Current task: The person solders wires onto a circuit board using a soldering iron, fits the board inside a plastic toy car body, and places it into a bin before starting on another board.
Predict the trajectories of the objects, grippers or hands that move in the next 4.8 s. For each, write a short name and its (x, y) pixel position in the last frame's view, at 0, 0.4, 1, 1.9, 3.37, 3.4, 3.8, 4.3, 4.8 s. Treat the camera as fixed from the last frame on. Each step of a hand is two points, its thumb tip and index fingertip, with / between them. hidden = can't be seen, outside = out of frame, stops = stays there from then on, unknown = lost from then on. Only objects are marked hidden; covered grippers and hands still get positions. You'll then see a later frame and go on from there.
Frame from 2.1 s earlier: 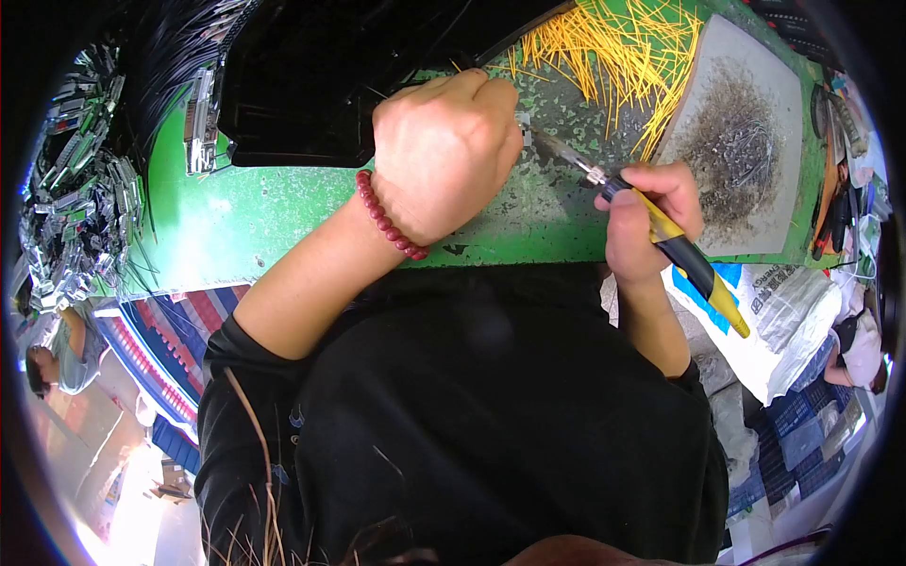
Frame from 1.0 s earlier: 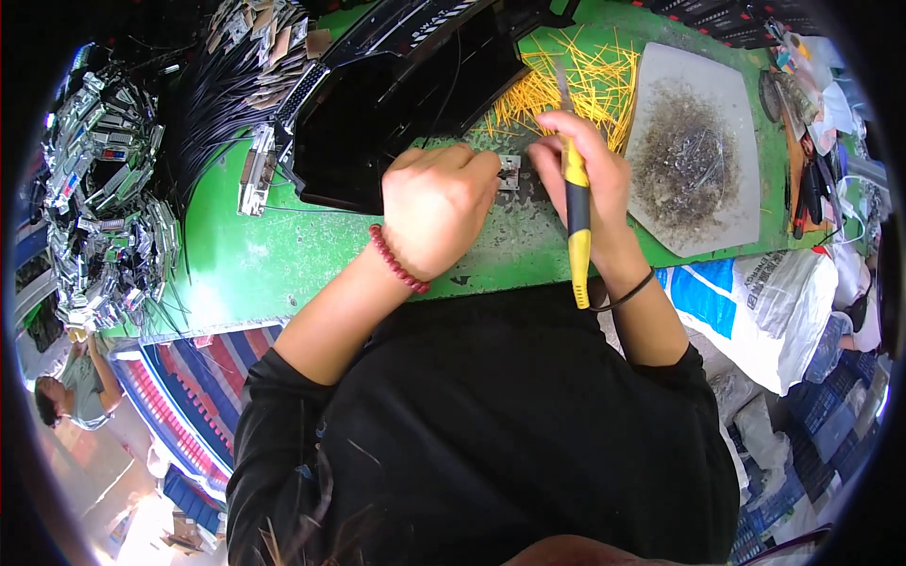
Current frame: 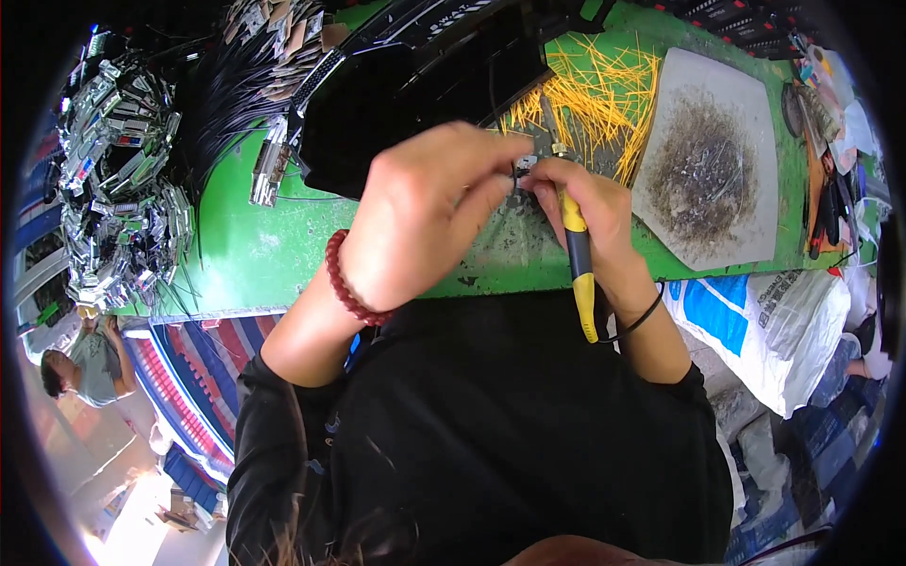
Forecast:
yellow and black soldering iron: (575, 226) (573, 214) (575, 212) (631, 235) (727, 247) (729, 242) (723, 236) (729, 268) (748, 265)
left hand: (496, 177)/(522, 146) (454, 180)/(483, 156) (509, 212)/(536, 197) (529, 202)/(527, 199) (489, 185)/(488, 188) (481, 183)/(478, 186) (478, 161)/(473, 163) (489, 182)/(489, 183) (493, 189)/(493, 185)
right hand: (532, 186)/(536, 172) (539, 181)/(539, 167) (534, 179)/(535, 159) (559, 215)/(591, 157) (723, 214)/(733, 216) (722, 201)/(731, 204) (721, 199)/(728, 205) (712, 212)/(723, 213) (735, 218)/(740, 220)

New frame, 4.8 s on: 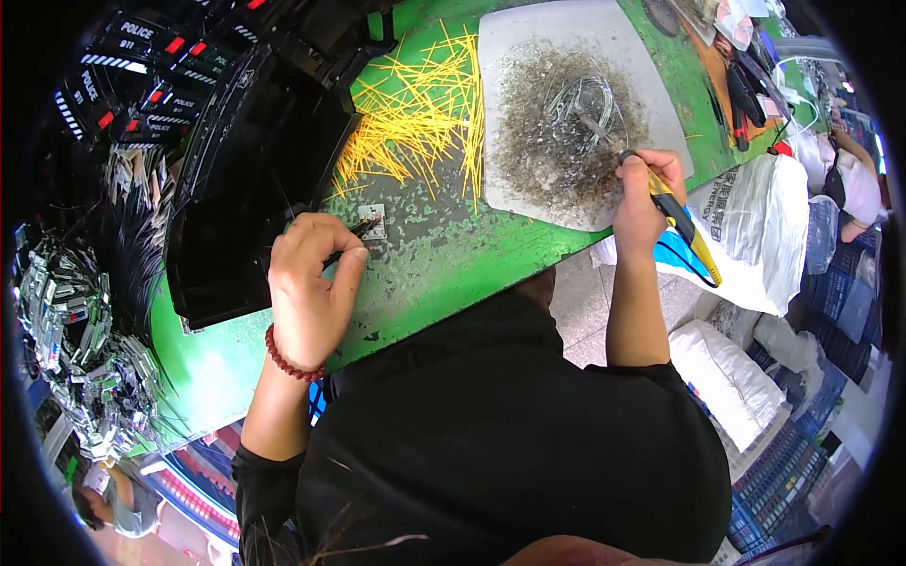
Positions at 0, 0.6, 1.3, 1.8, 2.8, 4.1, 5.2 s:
yellow and black soldering iron: (662, 198) (612, 227) (519, 248) (518, 249) (517, 249) (517, 249) (393, 219)
small circuit board with wires: (371, 221) (371, 221) (371, 221) (371, 221) (371, 221) (371, 221) (362, 254)
left hand: (354, 252)/(350, 250) (365, 240)/(360, 241) (375, 227)/(369, 228) (372, 224)/(368, 226) unknown
right hand: (629, 157)/(636, 155) (584, 208)/(592, 193) (480, 244)/(495, 223) (477, 239)/(487, 223) (475, 239)/(487, 224) (480, 242)/(493, 226) (385, 245)/(342, 250)

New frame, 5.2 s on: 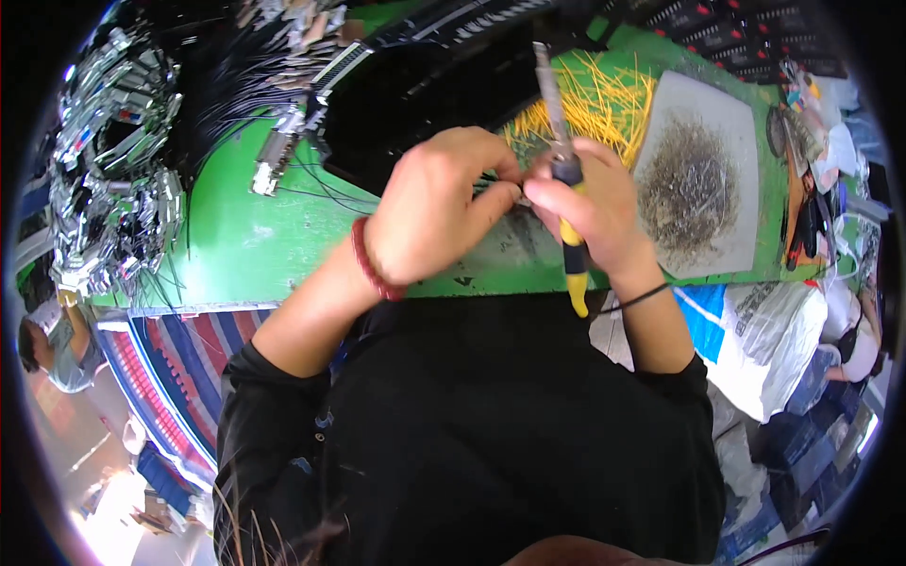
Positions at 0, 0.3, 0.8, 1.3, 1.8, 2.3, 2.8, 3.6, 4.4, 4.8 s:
yellow and black soldering iron: (568, 184) (562, 186) (726, 229) (719, 289) (738, 303) (622, 208) (573, 217) (602, 236) (609, 216) (560, 226)
black plastic toy car body: (439, 85) (439, 85) (588, 134) (555, 159) (429, 169) (293, 379) (324, 317) hidden hidden hidden
small circuit board with wires: (524, 198) (489, 196) (674, 162) (656, 222) (436, 361) hidden hidden hidden hidden hidden
chrome toy light bar with black wires: (276, 153) (276, 153) (421, 72) (556, 36) outside (266, 347) hidden hidden hidden hidden
left hand: (503, 189)/(500, 173) (447, 199)/(463, 139) (504, 140)/(548, 109) (510, 127)/(471, 107) (299, 140)/(295, 141) (275, 387)/(275, 389) (342, 293)/(348, 290) (295, 43)/(292, 27) (465, 238)/(469, 219) (398, 210)/(412, 199)
right hand: (537, 202)/(519, 184) (493, 193)/(527, 155) (678, 177)/(736, 167) (668, 233)/(697, 230) (686, 323)/(745, 244) (583, 172)/(595, 129) (539, 196)/(556, 153) (562, 223)/(569, 195) (542, 217)/(566, 190) (530, 228)/(527, 201)

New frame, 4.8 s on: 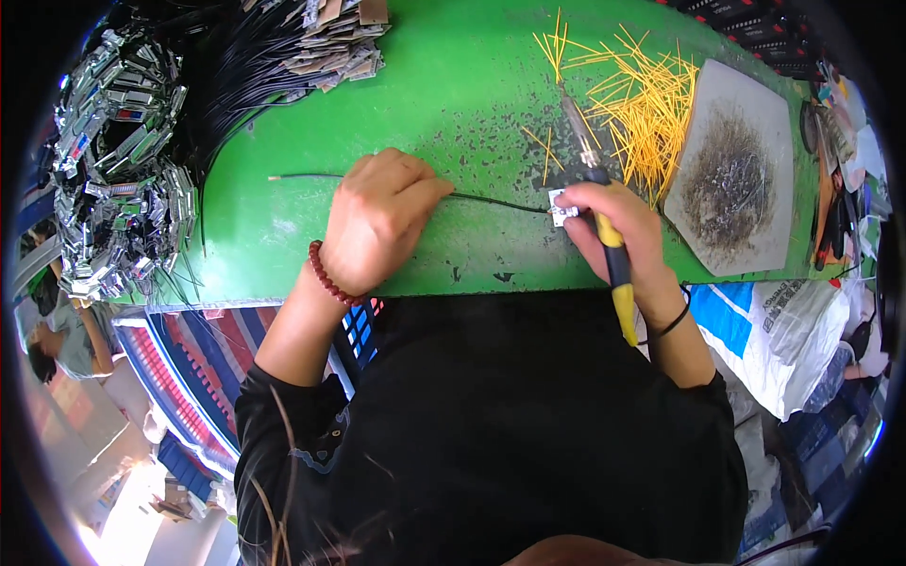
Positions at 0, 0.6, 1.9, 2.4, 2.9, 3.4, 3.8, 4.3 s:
yellow and black soldering iron: (604, 219) (704, 248) (709, 268) (671, 270) stops
short yellow wire: (546, 156) hidden (554, 207) (554, 213) (554, 214) (540, 220) (540, 220) hidden
short yellow wire: (542, 147) (542, 147) (542, 147) (542, 147) (542, 147) (542, 157) (566, 183) hidden
left hand: (430, 199)/(446, 188) (542, 157)/(545, 147) (530, 212)/(533, 214) (533, 216)/(534, 217) (533, 218)/(532, 221) (529, 157)/(534, 144) (545, 188)/(546, 179) (545, 212)/(545, 213)
right hand: (571, 219)/(571, 192) (670, 237)/(691, 207) (701, 270)/(701, 238) (655, 272)/(658, 243) (643, 275)/(651, 246) (658, 273)/(666, 246) (661, 270)/(668, 246) (656, 281)/(660, 246)

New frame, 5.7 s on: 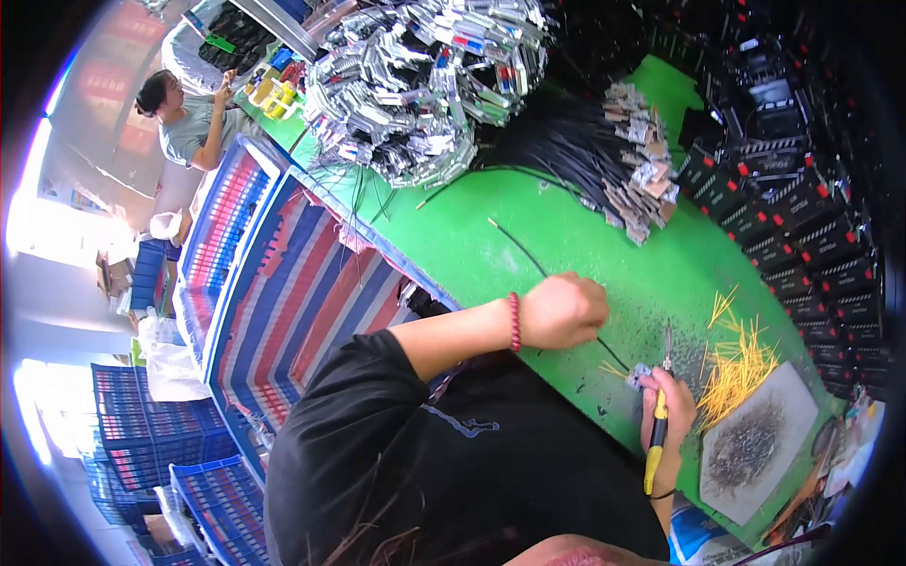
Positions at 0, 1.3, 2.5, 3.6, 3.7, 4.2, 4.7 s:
yellow and black soldering iron: (660, 410) (801, 361) (716, 357) (706, 386) (694, 386) (692, 401) (702, 420)
chrome toy light bar with black wires: hidden (770, 286) (653, 215) (570, 196) (548, 215) (569, 213) (569, 213)
left hand: (592, 323)/(591, 315) (722, 274)/(786, 257) (653, 239)/(658, 210) (571, 207)/(574, 193) (545, 231)/(544, 211) (662, 362)/(668, 356) (644, 364)/(648, 363)
right hand: (648, 388)/(658, 373) (767, 311)/(812, 294) (672, 355)/(707, 317) (692, 369)/(700, 347) (681, 364)/(693, 348) (668, 379)/(689, 364) (680, 394)/(709, 382)

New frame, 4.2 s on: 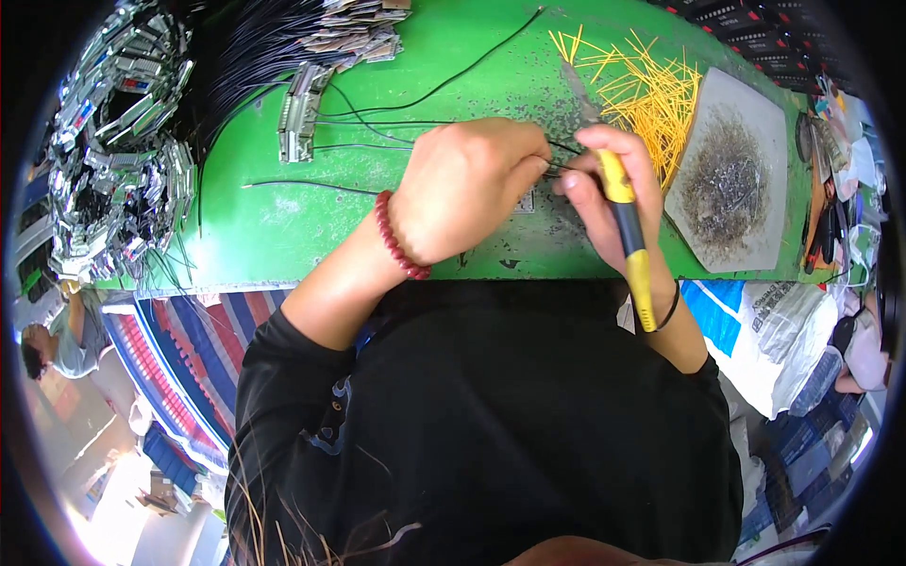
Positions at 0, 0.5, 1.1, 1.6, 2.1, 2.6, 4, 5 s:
yellow and black soldering iron: (616, 184) (647, 199) (625, 215) (609, 213) (761, 288) (758, 255) (650, 250) (648, 246)
left hand: (533, 163)/(537, 150) (515, 179)/(519, 175) (528, 193)/(522, 187) (521, 203)/(521, 197) (513, 193)/(516, 190) (510, 194)/(509, 190) unknown
right hand: (563, 176)/(575, 141) (593, 181)/(622, 146) (566, 201)/(596, 165) (564, 191)/(576, 156) (760, 265)/(764, 256) (752, 230)/(756, 222) (619, 236)/(625, 217) (614, 233)/(625, 216)

